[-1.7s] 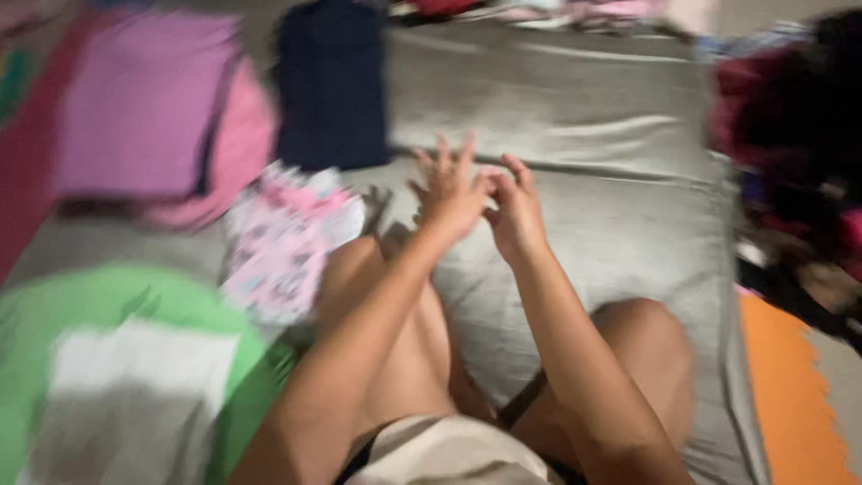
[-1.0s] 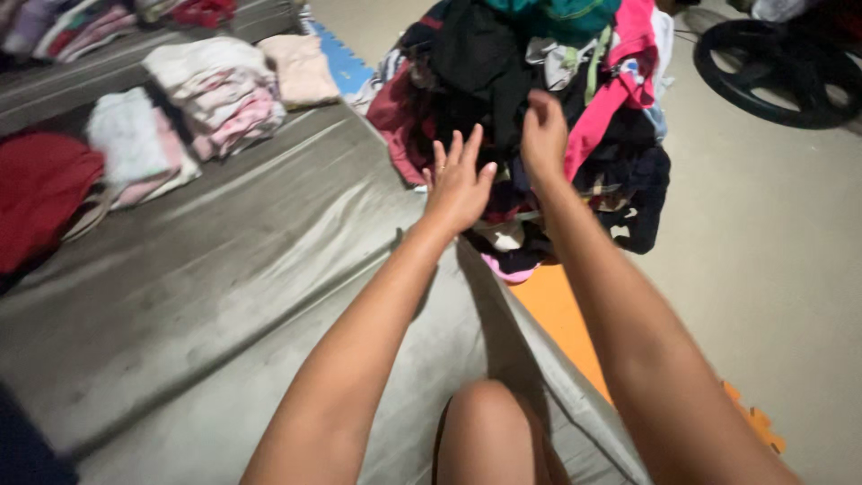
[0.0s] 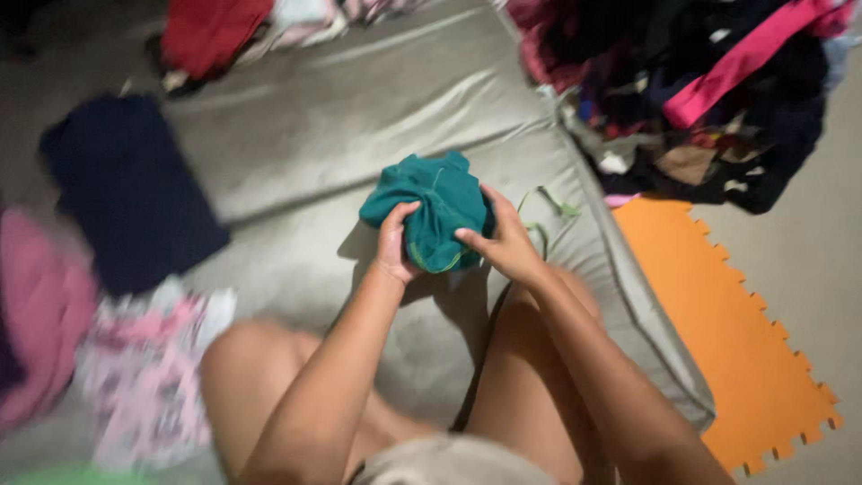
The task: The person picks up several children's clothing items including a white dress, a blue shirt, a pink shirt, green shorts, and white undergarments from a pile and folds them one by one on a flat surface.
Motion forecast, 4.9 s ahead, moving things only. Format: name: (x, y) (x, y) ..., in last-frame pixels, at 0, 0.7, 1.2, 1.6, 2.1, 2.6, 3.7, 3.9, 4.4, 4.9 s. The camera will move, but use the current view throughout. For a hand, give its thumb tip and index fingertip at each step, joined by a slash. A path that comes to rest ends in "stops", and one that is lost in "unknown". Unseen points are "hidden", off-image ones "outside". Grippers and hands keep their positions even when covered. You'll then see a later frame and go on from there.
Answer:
teal green drawstring shorts: (431, 209) (384, 443) (357, 419) outside (334, 434) (348, 409) (336, 232) (341, 251) (376, 243) (370, 252)
left hand: (412, 200)/(441, 193) (384, 275)/(381, 230) (359, 291)/(341, 262) (421, 326)/(412, 259) (261, 248)/(216, 256) (254, 276)/(208, 263) (358, 175)/(340, 113) (368, 281)/(367, 234) (355, 228)/(313, 209) (348, 242)/(309, 229)
right hand: (460, 231)/(483, 183) (460, 294)/(457, 235) (494, 277)/(494, 252) (442, 276)/(448, 272) (512, 257)/(526, 231) (555, 226)/(566, 215) (466, 159)/(461, 121) (484, 258)/(452, 234) (435, 224)/(461, 192) (440, 224)/(456, 217)

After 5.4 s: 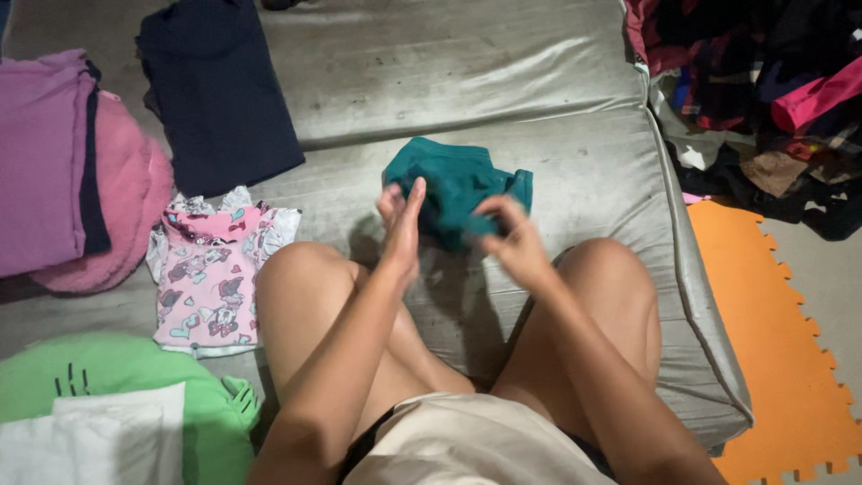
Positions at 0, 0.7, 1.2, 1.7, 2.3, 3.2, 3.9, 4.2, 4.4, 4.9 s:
teal green drawstring shorts: (455, 189) (481, 241) (469, 194) (469, 184) (477, 203) (480, 181) (475, 89) (477, 117) (468, 202) (480, 164)
left hand: (421, 193)/(402, 191) (353, 142)/(371, 87) (401, 198)/(386, 177) (402, 231)/(418, 224) (441, 149)/(439, 124) (488, 95)/(487, 95) (461, 58)/outside (437, 183)/(449, 141) (429, 273)/(455, 243) (442, 152)/(401, 147)
right hand: (475, 234)/(484, 209) (664, 114)/(654, 122) (565, 158)/(563, 148) (500, 255)/(502, 233) (520, 139)/(521, 126) (532, 92)/(535, 84) (565, 62)/(571, 34) (565, 180)/(545, 152) (541, 278)/(520, 259) (517, 163)/(539, 164)

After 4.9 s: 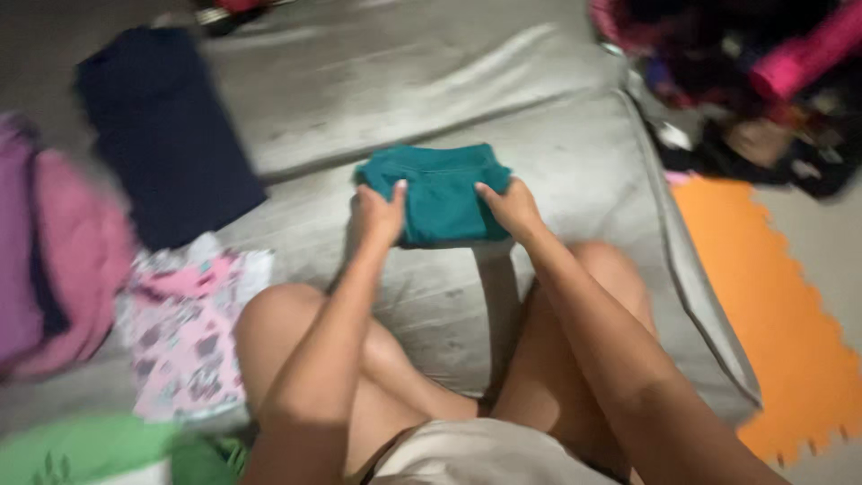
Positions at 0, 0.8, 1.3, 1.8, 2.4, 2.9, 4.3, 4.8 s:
teal green drawstring shorts: (442, 195) (820, 365) (808, 373) (809, 391) stops
white underwear: hidden hidden hidden outside outside (452, 257) (430, 323) (417, 205)
left hand: (404, 182)/(361, 181) (750, 398)/(728, 390) (684, 304)/(686, 288) (667, 114)/(657, 78) (623, 111)/(605, 70) (454, 183)/(460, 164) (287, 252)/(283, 242) (323, 236)/(327, 237)
right hand: (483, 182)/(505, 178) outside (781, 308)/(813, 319) (700, 57)/(718, 40) (683, 49)/(676, 35) (529, 166)/(522, 146) (569, 236)/(560, 221) (542, 196)/(546, 191)

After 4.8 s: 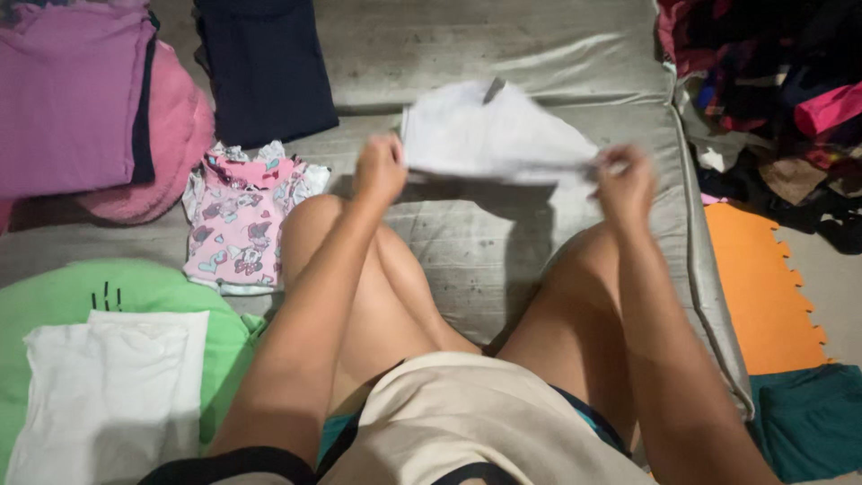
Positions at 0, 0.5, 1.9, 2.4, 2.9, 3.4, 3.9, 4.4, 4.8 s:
white underwear: (490, 137) (482, 170) (479, 143) (479, 138) (480, 133) (478, 132) (477, 140) (477, 140) (475, 150)
left hand: (393, 160)/(397, 161) (410, 195)/(411, 186) (393, 188)/(402, 171) (396, 161)/(385, 165) (418, 180)/(425, 168) (403, 157)/(401, 156) (398, 159)/(396, 146) (397, 164)/(408, 160) (398, 156)/(388, 145)
right hand: (598, 163)/(603, 159) (563, 215)/(561, 207) (573, 186)/(566, 178) (565, 180)/(566, 184) (537, 188)/(533, 175) (556, 171)/(560, 165) (551, 173)/(564, 170) (550, 186)/(544, 176) (557, 176)/(564, 172)

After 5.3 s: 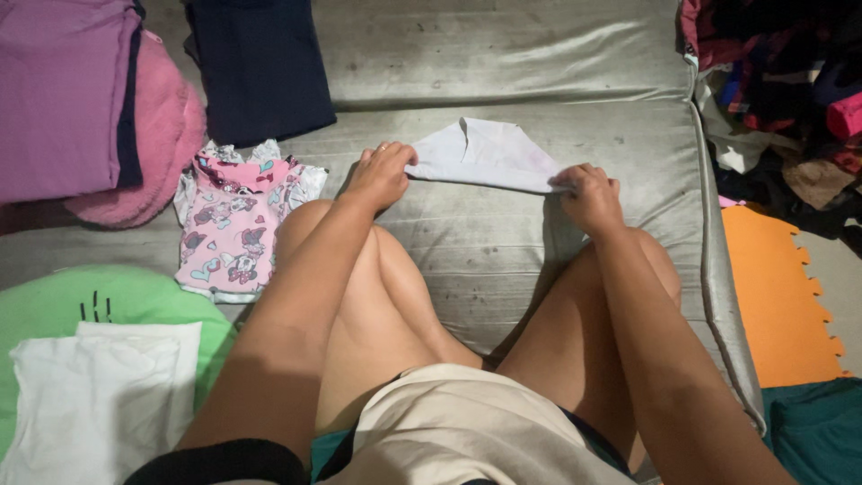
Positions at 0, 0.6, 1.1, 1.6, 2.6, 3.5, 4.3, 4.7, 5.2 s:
white underwear: (482, 156) (479, 165) (469, 165) (471, 159) (478, 173) (483, 199) (485, 213) (490, 198) (482, 210)
left hand: (403, 176)/(413, 160) (399, 158)/(392, 146) (474, 186)/(481, 200) (483, 166)/(492, 169) (463, 184)/(474, 174) (463, 192)/(466, 183) (468, 194)/(492, 199) (486, 203)/(483, 191) (467, 194)/(480, 198)
right hand: (561, 201)/(553, 183) (571, 183)/(578, 178) (514, 194)/(510, 172) (514, 188)/(518, 170) (512, 183)/(494, 176) (495, 196)/(496, 188) (495, 208)/(479, 211) (498, 201)/(498, 201) (484, 206)/(482, 206)

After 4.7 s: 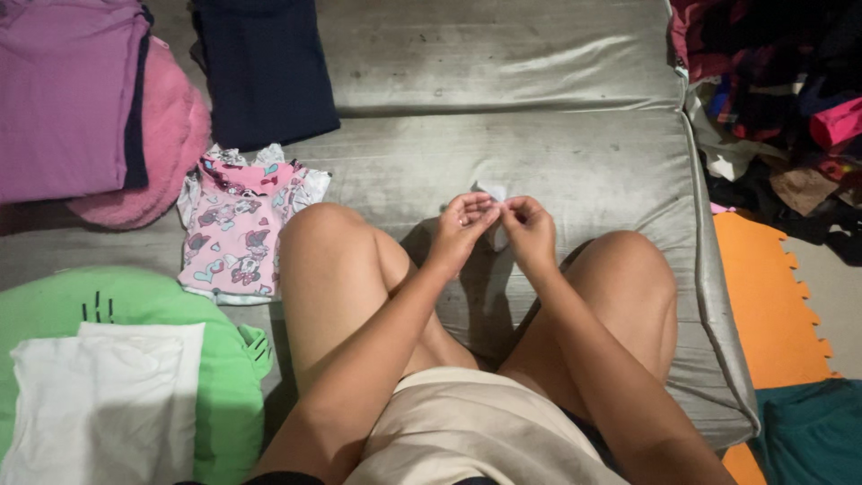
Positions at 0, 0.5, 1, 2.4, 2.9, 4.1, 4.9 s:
white underwear: (493, 206) (485, 217) (479, 229) (477, 209) (494, 215) (481, 209) (475, 202)
left hand: (490, 211)/(486, 199) (471, 201)/(483, 205) (478, 207)/(484, 207) (447, 212)/(447, 199) (480, 222)/(487, 206) (471, 209)/(474, 184) (459, 207)/(446, 209)
right hand: (500, 209)/(500, 209) (487, 213)/(485, 213) (503, 213)/(494, 214) (493, 219)/(492, 201) (514, 224)/(500, 194) (501, 223)/(491, 207) (496, 217)/(497, 200)

